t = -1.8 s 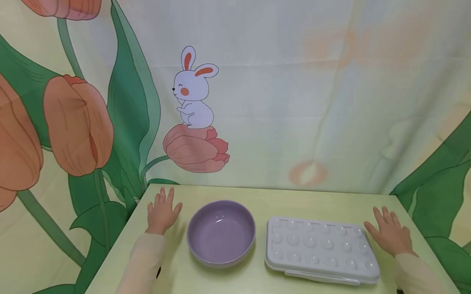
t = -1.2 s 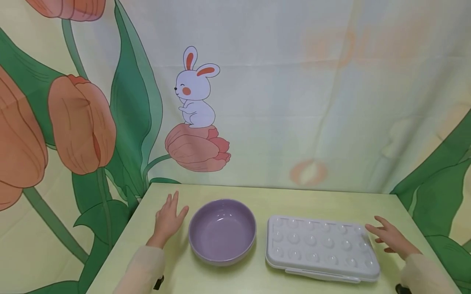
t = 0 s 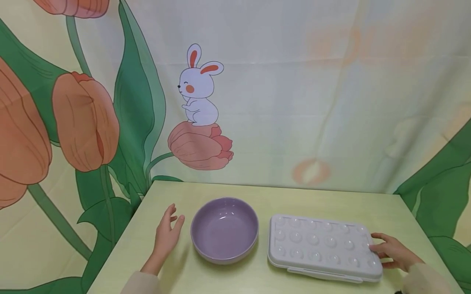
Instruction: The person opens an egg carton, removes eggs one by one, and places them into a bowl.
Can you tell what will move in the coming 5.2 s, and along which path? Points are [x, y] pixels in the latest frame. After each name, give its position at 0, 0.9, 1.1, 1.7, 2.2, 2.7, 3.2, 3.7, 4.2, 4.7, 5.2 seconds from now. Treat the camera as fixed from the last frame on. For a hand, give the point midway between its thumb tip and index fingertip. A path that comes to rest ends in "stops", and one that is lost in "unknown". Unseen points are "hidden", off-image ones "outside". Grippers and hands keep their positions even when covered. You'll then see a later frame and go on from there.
left hand: [180, 203] [228, 218] [242, 229] [266, 254] [277, 261] [284, 263] [285, 258] [286, 256] [286, 254] [286, 254] [299, 259]

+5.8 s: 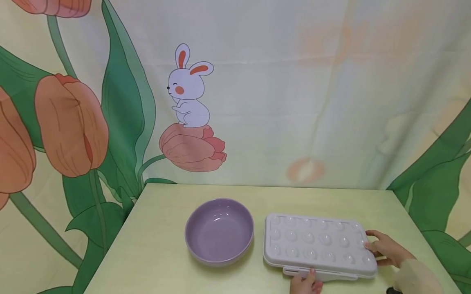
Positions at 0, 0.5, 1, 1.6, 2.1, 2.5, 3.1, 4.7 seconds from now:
left hand: [302, 257] [302, 257] [307, 275] [282, 251] [268, 245] [266, 244] [267, 240] [262, 207]
right hand: [344, 228] [344, 228] [343, 228] [343, 228] [344, 229] [345, 230] [348, 226] [360, 209]

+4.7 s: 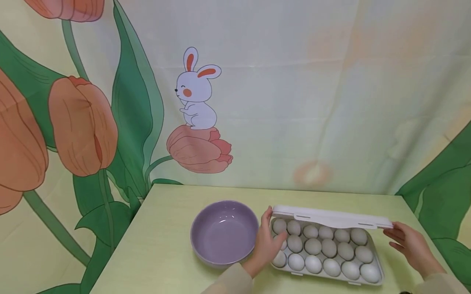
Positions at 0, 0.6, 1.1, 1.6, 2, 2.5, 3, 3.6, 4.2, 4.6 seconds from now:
white plastic egg carton: [326, 242] [326, 234] [325, 229] [323, 226] [323, 226] [322, 227] [322, 229] [322, 230] [323, 233] [323, 234]
left hand: [267, 210] [268, 197] [270, 198] [270, 205] stops
right hand: [368, 215] [363, 201] [360, 200] [354, 196] [349, 195] [347, 197] [347, 202] [347, 207] [349, 210] [351, 214]

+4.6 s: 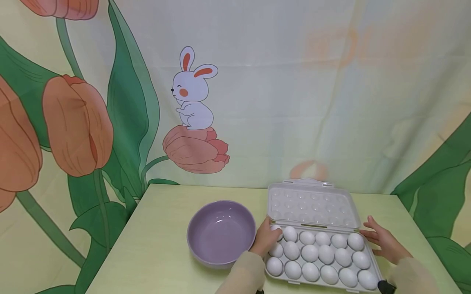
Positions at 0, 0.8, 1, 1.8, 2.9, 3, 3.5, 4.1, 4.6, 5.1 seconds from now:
white egg: [277, 231] [277, 231] [278, 231] [279, 231] [252, 207] [247, 209] [236, 220] [238, 234] [239, 238] [240, 239]
left hand: [266, 215] [266, 220] [266, 220] [269, 222] [245, 204] [241, 206] [233, 217] [235, 221] [236, 223] [236, 226]
right hand: [347, 214] [348, 235] [348, 236] stops

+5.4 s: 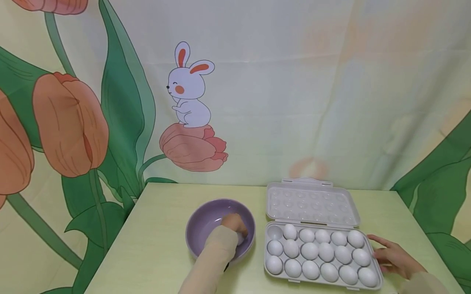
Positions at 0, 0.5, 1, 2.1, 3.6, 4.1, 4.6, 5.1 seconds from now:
white egg: [239, 238] [238, 236] [229, 227] stops
white egg: [290, 232] [290, 232] [290, 232] [290, 232] [292, 224] [280, 207] [249, 206] [234, 218]
left hand: [236, 224] [237, 220] [236, 211] [269, 210] [282, 216] [272, 201] [245, 197] [230, 211]

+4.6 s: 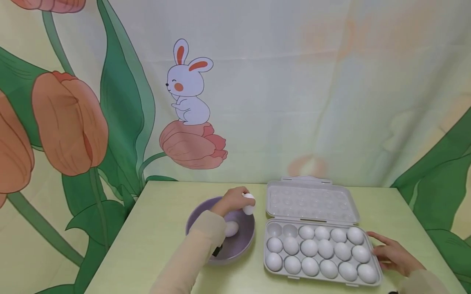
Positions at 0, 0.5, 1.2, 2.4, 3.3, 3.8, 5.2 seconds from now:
white egg: [249, 203] [233, 215] [237, 236] hidden [232, 227] stops
white egg: [274, 244] [274, 244] [274, 244] [274, 244] [274, 244] [274, 244] [271, 220]
left hand: [245, 195] [230, 209] [235, 226] [236, 229] [246, 212] [264, 226] [263, 216]

